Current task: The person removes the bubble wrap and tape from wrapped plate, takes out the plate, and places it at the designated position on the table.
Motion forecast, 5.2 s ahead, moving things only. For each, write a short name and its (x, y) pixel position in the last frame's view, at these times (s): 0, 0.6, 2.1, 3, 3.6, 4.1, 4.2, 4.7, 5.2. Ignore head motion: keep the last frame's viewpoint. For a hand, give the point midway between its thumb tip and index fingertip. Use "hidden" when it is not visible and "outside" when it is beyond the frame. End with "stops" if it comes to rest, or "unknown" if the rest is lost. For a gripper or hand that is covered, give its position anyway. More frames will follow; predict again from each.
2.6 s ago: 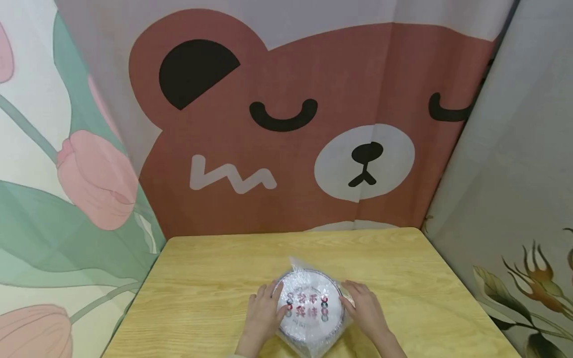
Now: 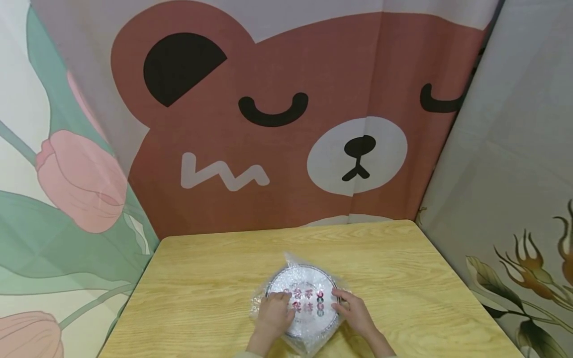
left hand: (294, 304) (298, 302) (307, 304) (311, 302) (318, 305) (318, 300) stops

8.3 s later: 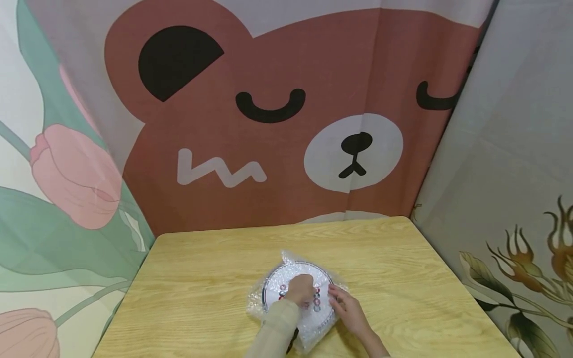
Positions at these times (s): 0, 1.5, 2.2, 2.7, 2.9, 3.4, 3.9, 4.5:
left hand: (315, 292) (313, 290) (310, 291) (305, 293) (302, 294) (300, 293) (297, 293) (295, 294)

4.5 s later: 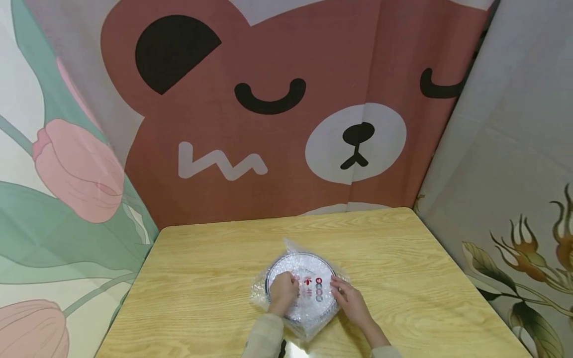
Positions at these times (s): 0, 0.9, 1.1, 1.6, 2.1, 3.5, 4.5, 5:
strip of clear tape: (300, 279) (297, 280) (296, 280) (295, 280) (294, 282) (289, 288) (283, 291) (282, 291)
left hand: (297, 285) (294, 286) (294, 286) (293, 287) (293, 289) (288, 296) (282, 296) (281, 297)

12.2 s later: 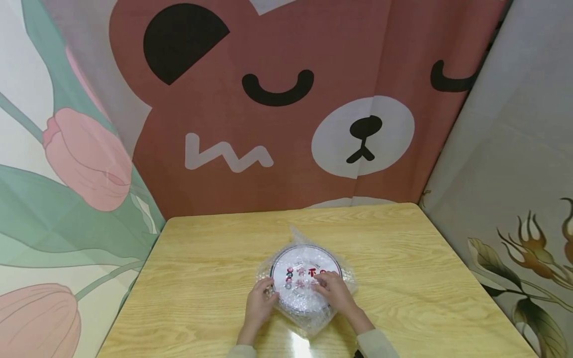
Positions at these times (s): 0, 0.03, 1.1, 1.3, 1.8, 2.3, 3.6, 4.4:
right hand: (316, 284) (316, 284) (320, 285) (322, 285) (324, 287) (325, 289) (336, 295) (341, 297)

